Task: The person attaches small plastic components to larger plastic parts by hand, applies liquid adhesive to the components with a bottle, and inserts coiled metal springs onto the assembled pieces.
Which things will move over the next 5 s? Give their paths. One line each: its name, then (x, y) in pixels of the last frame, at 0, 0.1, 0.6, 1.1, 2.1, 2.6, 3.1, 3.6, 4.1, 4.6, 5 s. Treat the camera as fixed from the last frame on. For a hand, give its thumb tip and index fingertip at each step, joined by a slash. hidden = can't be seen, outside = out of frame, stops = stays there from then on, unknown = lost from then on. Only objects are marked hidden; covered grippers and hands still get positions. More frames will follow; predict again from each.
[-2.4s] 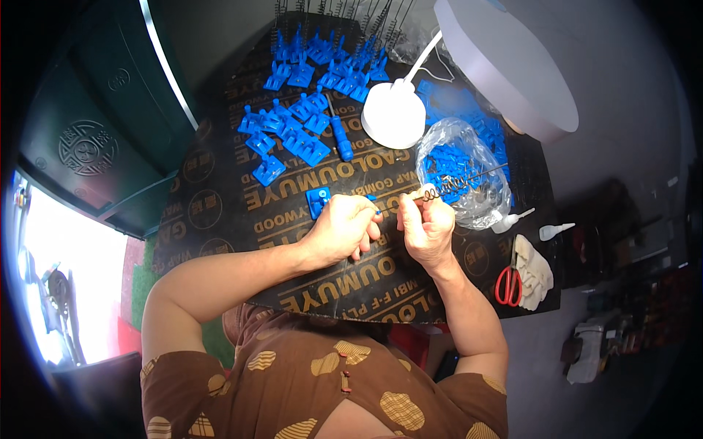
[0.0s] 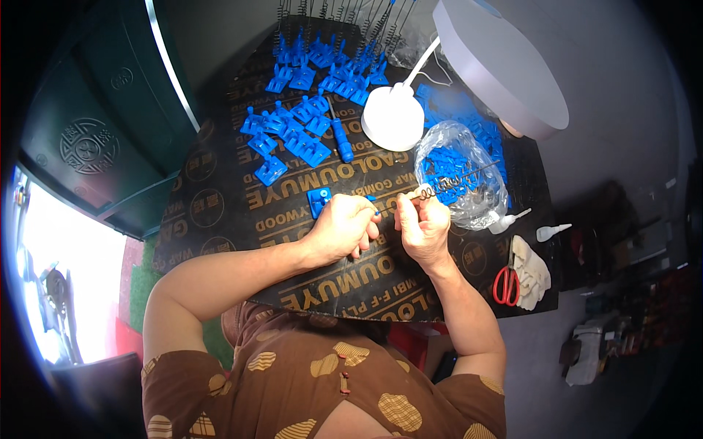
coiled metal spring with thin rod: (443, 187) (443, 187) (442, 186) (441, 186) (440, 185) (440, 184) (443, 192) (448, 213) (448, 203) (442, 226) (409, 226)
right hand: (400, 198)/(399, 205) (398, 199)/(401, 208) (396, 200)/(398, 206) (397, 199)/(399, 204) (398, 198)/(398, 206) (398, 198)/(399, 204) (402, 202)/(408, 212) (407, 206)/(411, 210) (410, 202)/(412, 206) (406, 200)/(410, 198) (407, 201)/(406, 185)

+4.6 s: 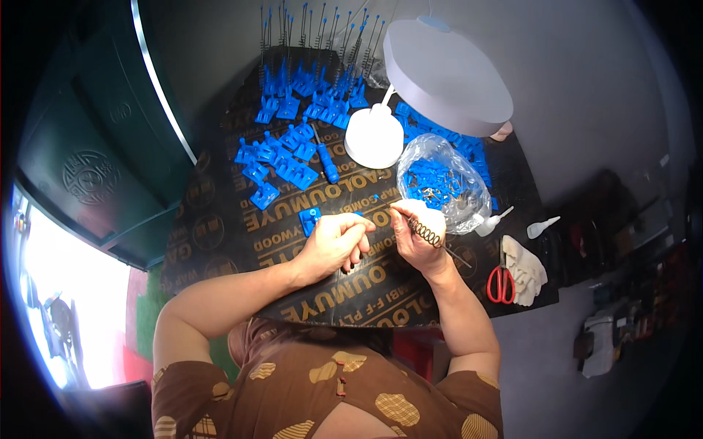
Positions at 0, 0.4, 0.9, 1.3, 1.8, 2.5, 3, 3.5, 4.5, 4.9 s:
coiled metal spring with thin rod: (425, 233) (394, 237) (390, 226) (387, 226) (387, 210) (379, 205) (420, 188) (448, 176) (443, 183) hidden
left hand: (362, 226)/(372, 231) (373, 241)/(379, 265) (378, 258)/(382, 271) (376, 250)/(377, 269) (376, 245)/(373, 258) (373, 239)/(369, 249) (370, 243)/(374, 236) (363, 243)/(370, 239) (364, 275)/(374, 268) (369, 291)/(379, 281)
right hand: (390, 212)/(393, 210) (391, 213)/(387, 199) (394, 201)/(392, 198) (394, 204)/(390, 200) (394, 195)/(391, 181) (373, 206)/(378, 208) (443, 176)/(445, 187) (437, 186)/(442, 198) (433, 191)/(441, 199) (436, 193)/(445, 204)

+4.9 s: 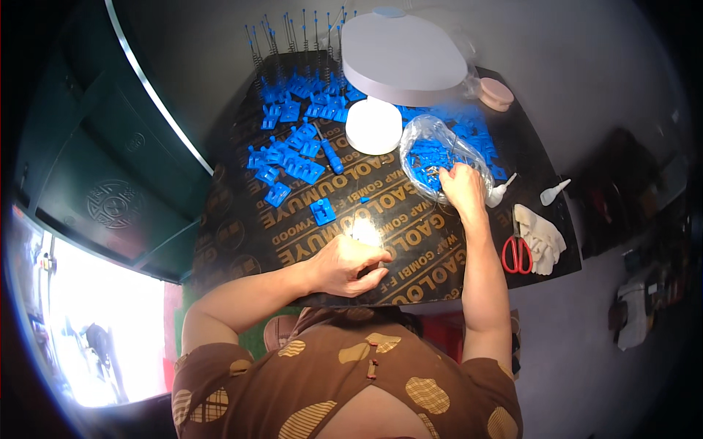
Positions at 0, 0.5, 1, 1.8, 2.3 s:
small blue plastic cap: (364, 200) (364, 200) (370, 201) (381, 202) (381, 206)
left hand: (380, 271)/(389, 260) (378, 258)/(382, 246) (359, 210)/(358, 205) (382, 210)/(377, 202) (383, 214)/(378, 206)
right hand: (441, 170)/(453, 180) (438, 171)/(451, 184) (451, 162)/(452, 175) (438, 160)/(435, 166) (429, 165)/(426, 169)

